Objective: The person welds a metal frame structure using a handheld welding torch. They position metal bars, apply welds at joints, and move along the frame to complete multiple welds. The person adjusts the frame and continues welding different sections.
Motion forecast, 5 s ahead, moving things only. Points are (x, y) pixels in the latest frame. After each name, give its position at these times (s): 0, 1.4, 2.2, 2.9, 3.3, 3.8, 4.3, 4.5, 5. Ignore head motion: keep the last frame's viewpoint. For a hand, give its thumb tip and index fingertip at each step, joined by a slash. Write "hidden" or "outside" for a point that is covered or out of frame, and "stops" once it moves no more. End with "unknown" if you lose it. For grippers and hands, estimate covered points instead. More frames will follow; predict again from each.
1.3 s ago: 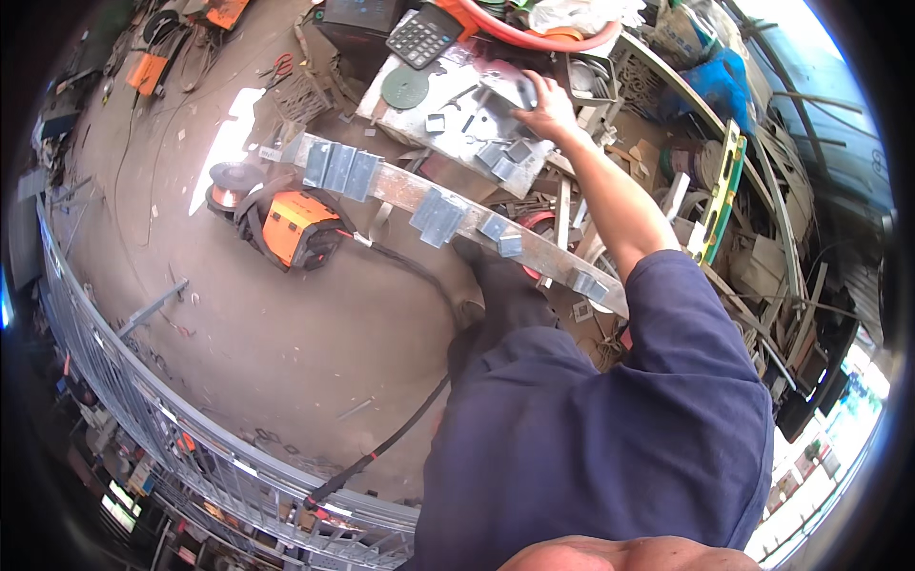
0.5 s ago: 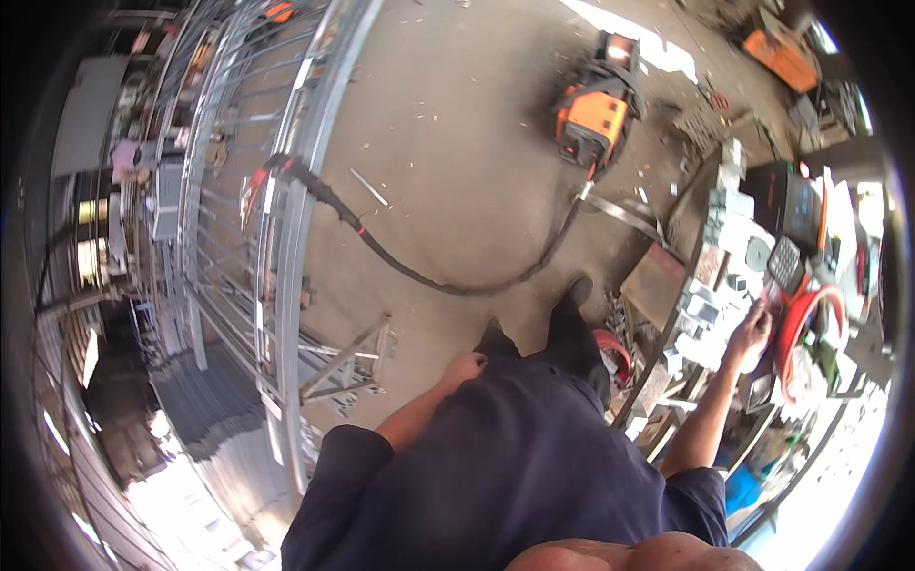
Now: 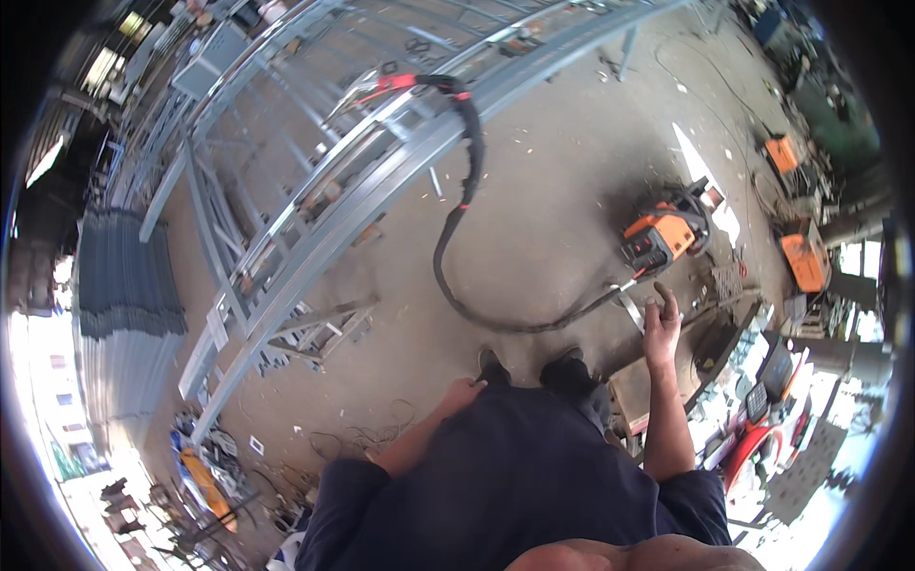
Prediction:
silver handheld welding torch: (357, 94) (367, 62) (288, 72) (326, 87) (337, 88) stops
left hand: (484, 384)/(476, 390) (338, 225)/(351, 234) (284, 183)/(285, 193) (321, 130)/(316, 139) (335, 130)/(333, 140) stops
right hand: (649, 301)/(654, 284) (398, 65)/(403, 64) (311, 55)/(336, 56) (348, 81)/(374, 88) (358, 84)/(382, 97) (359, 86)/(381, 101) (360, 85)/(385, 100) stops

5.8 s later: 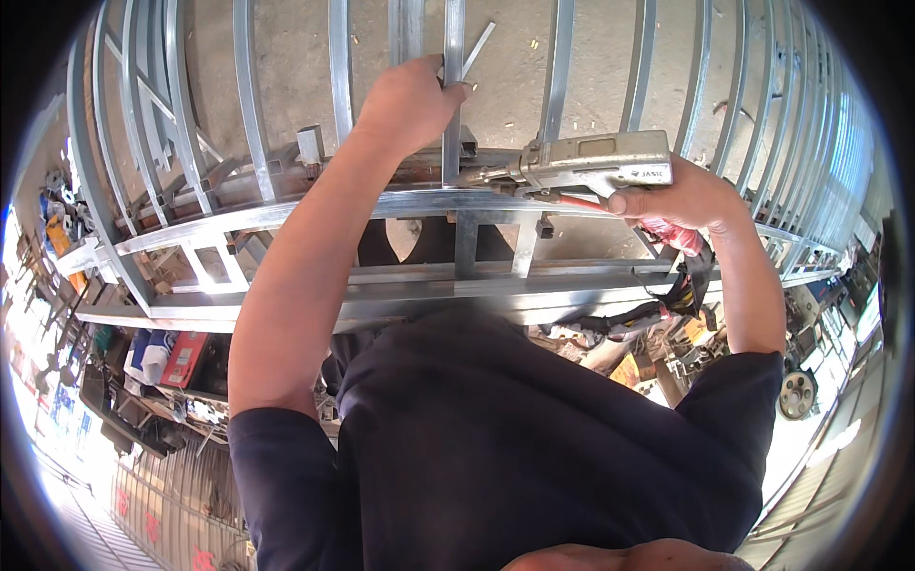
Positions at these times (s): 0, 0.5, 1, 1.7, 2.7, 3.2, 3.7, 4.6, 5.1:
silver handheld welding torch: (593, 163) (586, 158) (586, 156) (592, 160) (526, 248) (239, 317) (220, 291) (231, 286) (235, 282)
left hand: (466, 90)/(436, 81) (461, 89)/(430, 79) (455, 92)/(429, 81) (456, 90)/(429, 78) (238, 247)/(193, 256) (256, 232)/(205, 237) (253, 241)/(207, 236) stops
right hand: (608, 205)/(605, 174) (602, 198)/(594, 178) (604, 198)/(591, 178) (611, 198)/(599, 176) (543, 330)/(532, 261) (276, 344)/(223, 299) (255, 305)/(200, 280) (270, 299)/(207, 276) (274, 300)/(215, 271)

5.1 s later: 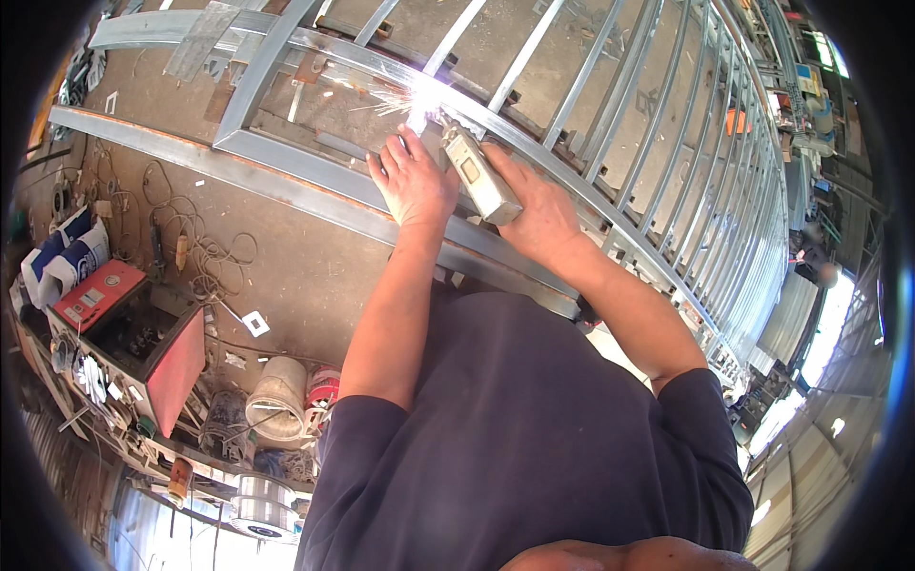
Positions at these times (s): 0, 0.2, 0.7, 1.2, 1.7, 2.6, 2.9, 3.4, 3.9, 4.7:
silver handheld welding torch: (475, 173) (481, 178) (522, 210) (513, 210) (517, 212) (498, 190) (487, 181) (487, 183) (491, 187) (533, 206)
left hand: (436, 169)/(399, 126) (442, 165)/(398, 126) (459, 161)/(396, 127) (456, 159)/(393, 125) (457, 158)/(393, 124) (298, 184)/(266, 212) (292, 190)/(273, 221) stops
right hand: (495, 214)/(486, 147) (504, 217)/(492, 151) (541, 248)/(535, 182) (531, 251)/(526, 185) (535, 255)/(530, 185) (513, 230)/(492, 199) (500, 218)/(477, 198) (497, 219)/(487, 214) (500, 224)/(495, 221) (549, 242)/(537, 232)

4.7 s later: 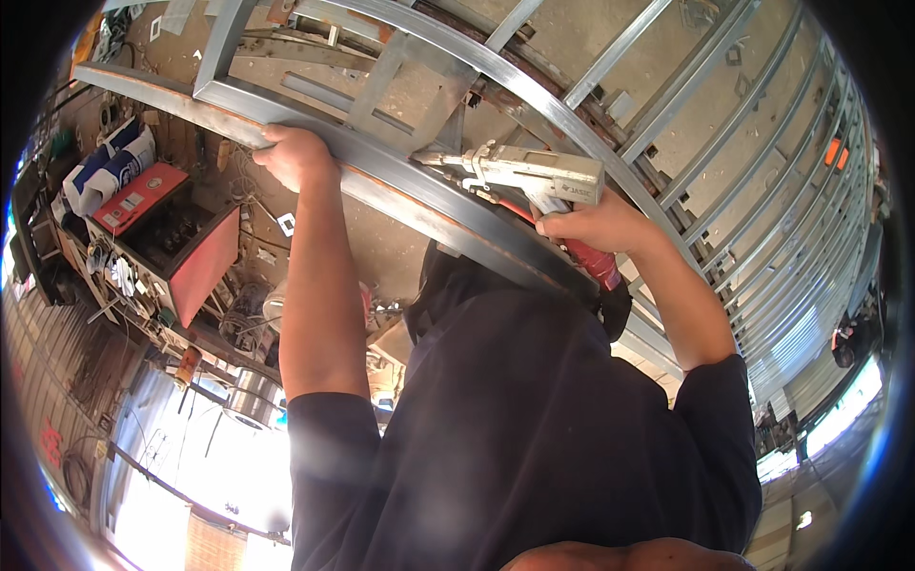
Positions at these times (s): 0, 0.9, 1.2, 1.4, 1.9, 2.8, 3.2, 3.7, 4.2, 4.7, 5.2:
silver handheld welding torch: (538, 177) (542, 180) (544, 182) (548, 185) (665, 271) (684, 342) (675, 324) (655, 301) (653, 298) (651, 297) (656, 303)
left hand: (267, 128)/(267, 153) (267, 127)/(267, 153) (266, 128)/(267, 154) (266, 127)/(267, 153) (267, 119)/(264, 141) (595, 264)/(594, 226) (617, 266)/(603, 222) (618, 265)/(608, 219) (620, 268)/(616, 219) stops
right hand: (543, 228)/(537, 210) (543, 232)/(541, 217) (545, 234)/(543, 221) (548, 237)/(541, 217) (640, 305)/(653, 266) (672, 362)/(700, 336) (671, 344)/(692, 313) (651, 320)/(674, 288) (648, 318)/(671, 287) (646, 316)/(669, 285) (652, 321)/(674, 290)

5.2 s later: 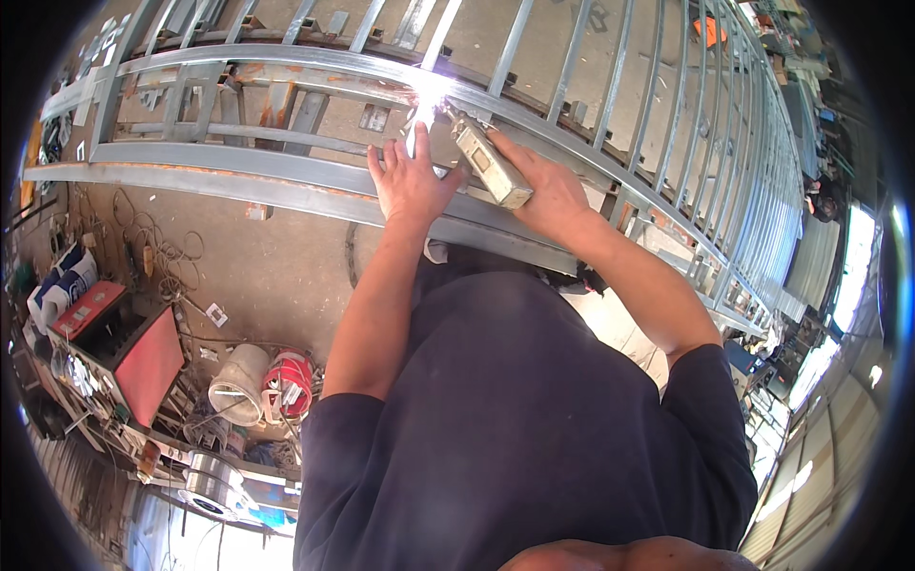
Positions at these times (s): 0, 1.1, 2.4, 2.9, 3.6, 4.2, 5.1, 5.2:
silver handheld welding torch: (488, 163) (526, 187) (547, 192) (501, 168) (501, 168) (512, 172) stops
left hand: (457, 173)/(415, 122) (456, 170)/(413, 120) (331, 183)/(284, 193) (286, 203)/(298, 207) stops
right hand: (506, 192)/(492, 132) (545, 226)/(532, 160) (565, 232)/(541, 171) (525, 199)/(503, 188) (521, 201)/(509, 194) (532, 204)/(509, 191) stops

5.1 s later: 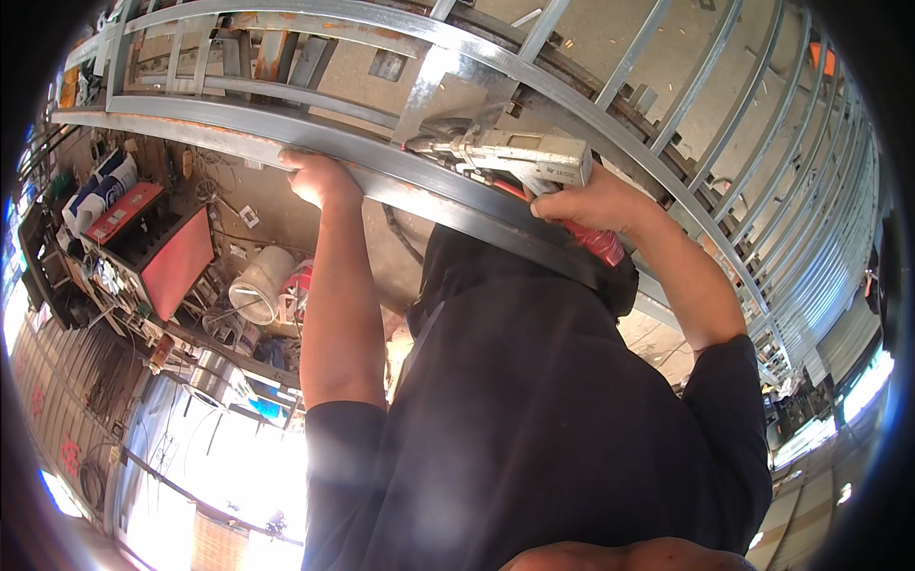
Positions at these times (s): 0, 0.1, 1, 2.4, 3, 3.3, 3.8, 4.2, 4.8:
silver handheld welding torch: (526, 160) (526, 161) (580, 174) (581, 184) (586, 188) (606, 196) (737, 312) (794, 450) (782, 114)
left hand: (282, 150)/(305, 152) (282, 150)/(305, 153) (282, 149)/(303, 154) (276, 151)/(309, 155) (277, 150)/(313, 149) (275, 149)/(310, 152) (277, 143)/(311, 143) (287, 138)/(314, 144) (518, 4)/outside
right hand: (538, 209)/(522, 183) (538, 209)/(521, 183) (587, 223)/(571, 195) (592, 232)/(577, 207) (596, 234)/(584, 212) (612, 242)/(599, 213) (718, 350)/(720, 297) (792, 423)/(796, 416) (789, 173)/(771, 146)

